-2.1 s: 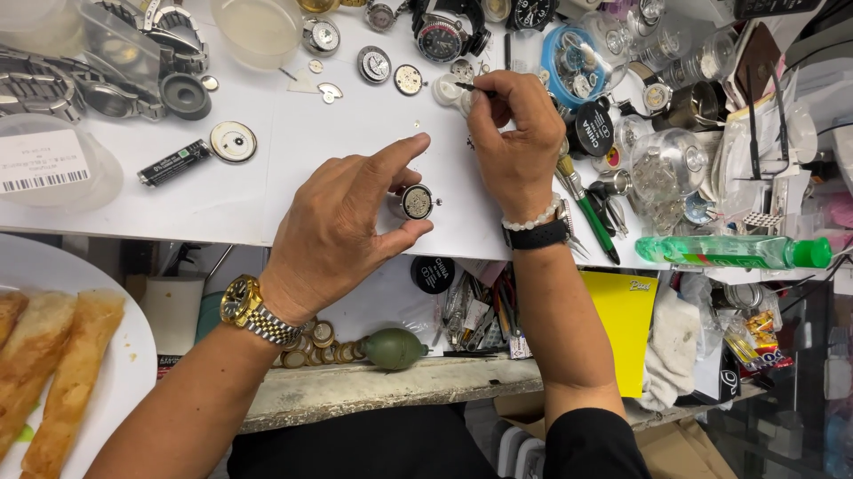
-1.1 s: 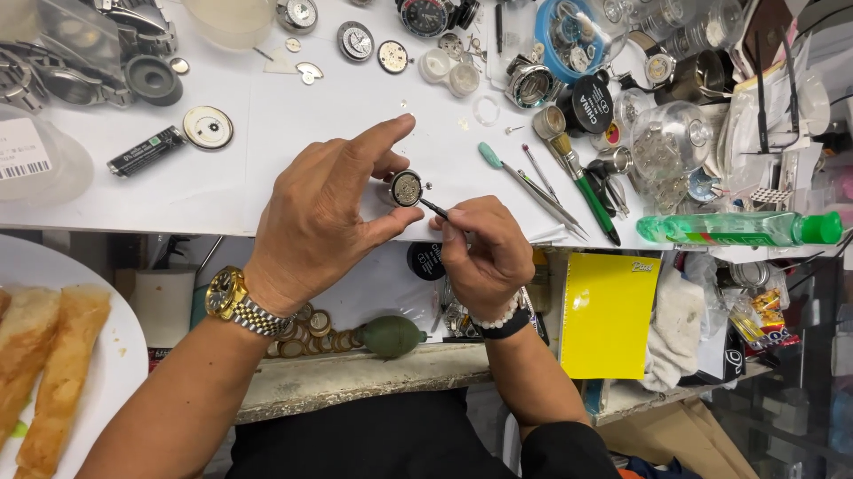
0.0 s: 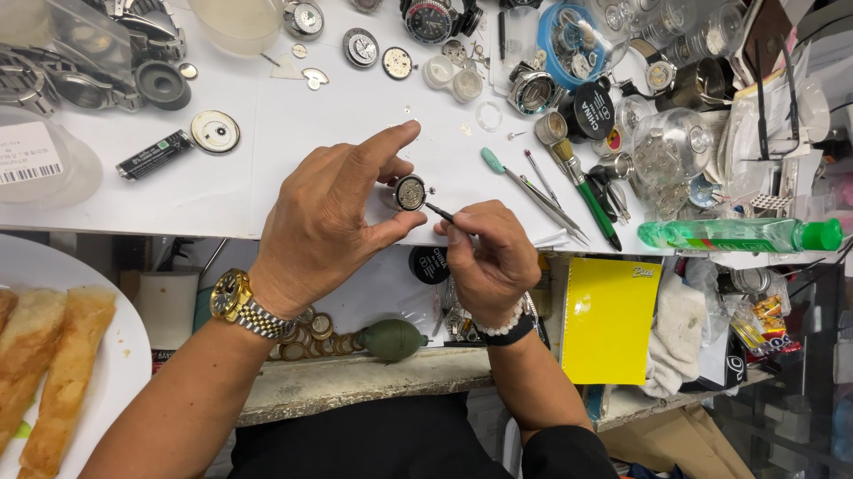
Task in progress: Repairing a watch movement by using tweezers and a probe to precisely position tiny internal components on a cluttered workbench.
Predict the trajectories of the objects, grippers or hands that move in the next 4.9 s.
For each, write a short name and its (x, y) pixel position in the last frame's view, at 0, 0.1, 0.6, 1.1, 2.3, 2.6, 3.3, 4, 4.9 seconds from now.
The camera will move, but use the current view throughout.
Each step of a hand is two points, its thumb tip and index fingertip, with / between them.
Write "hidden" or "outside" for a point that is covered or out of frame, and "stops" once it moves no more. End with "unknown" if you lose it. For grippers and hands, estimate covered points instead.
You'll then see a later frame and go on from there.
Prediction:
black oiler probe: (443, 213) (456, 202) (463, 66) (460, 66) (442, 219) (441, 216) (438, 214) (497, 162) (466, 70)
left hand: (418, 216)/(408, 134) (422, 219)/(407, 132) (413, 216)/(401, 130) (413, 215)/(400, 131) (420, 213)/(409, 130) (417, 214)/(409, 130) (415, 213)/(408, 132) (413, 205)/(407, 125) (419, 216)/(399, 117)
right hand: (451, 225)/(458, 220) (469, 216)/(474, 208) (475, 74)/(470, 66) (471, 73)/(465, 67) (451, 228)/(455, 223) (447, 224)/(453, 218) (444, 224)/(450, 219) (511, 174)/(519, 163) (475, 76)/(472, 69)

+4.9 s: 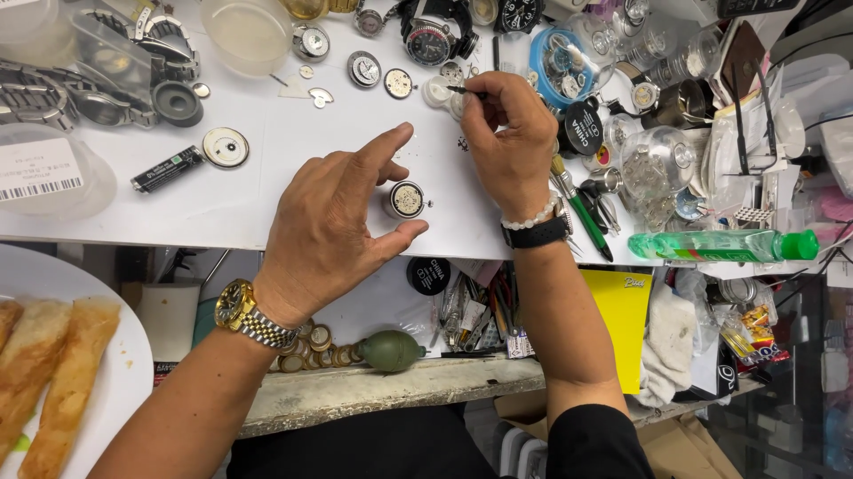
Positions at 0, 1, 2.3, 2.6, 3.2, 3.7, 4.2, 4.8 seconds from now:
black oiler probe: (464, 90) (439, 214) (463, 93) (463, 94) (507, 178) (455, 217) (447, 213) (447, 214)
right hand: (473, 96)/(470, 89) (450, 222)/(454, 219) (472, 102)/(469, 92) (471, 101)/(466, 96) (520, 184)/(523, 175) (463, 228)/(470, 217) (454, 223)/(462, 214) (455, 223)/(464, 215)

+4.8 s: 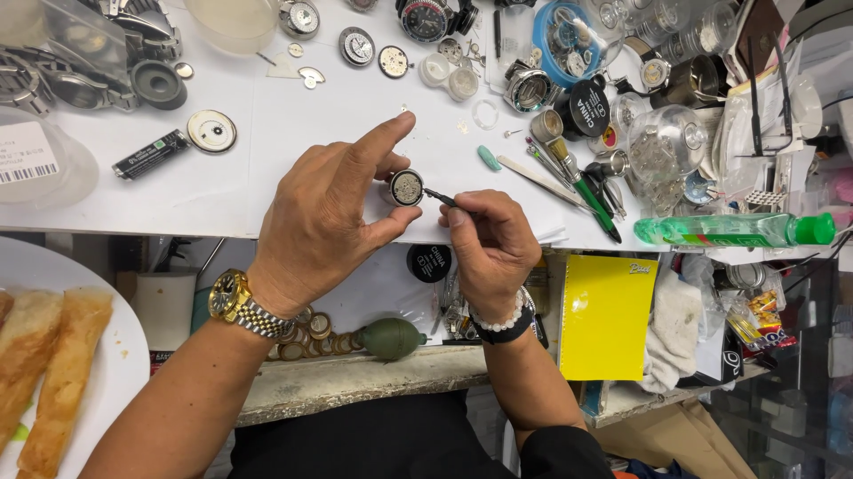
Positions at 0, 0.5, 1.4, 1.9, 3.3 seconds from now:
black oiler probe: (444, 200) (502, 188) (513, 185) hidden (455, 65)
steel tweezers: (540, 181) (540, 181) (634, 199) (547, 205) (464, 95)
left hand: (412, 209)/(402, 122) (420, 208)/(401, 113) (437, 209)/(364, 82) (414, 200)/(376, 92) (410, 208)/(381, 96)
right hand: (453, 210)/(462, 201) (514, 205)/(518, 194) (551, 198)/(572, 194) (486, 191)/(498, 167) (472, 64)/(455, 50)

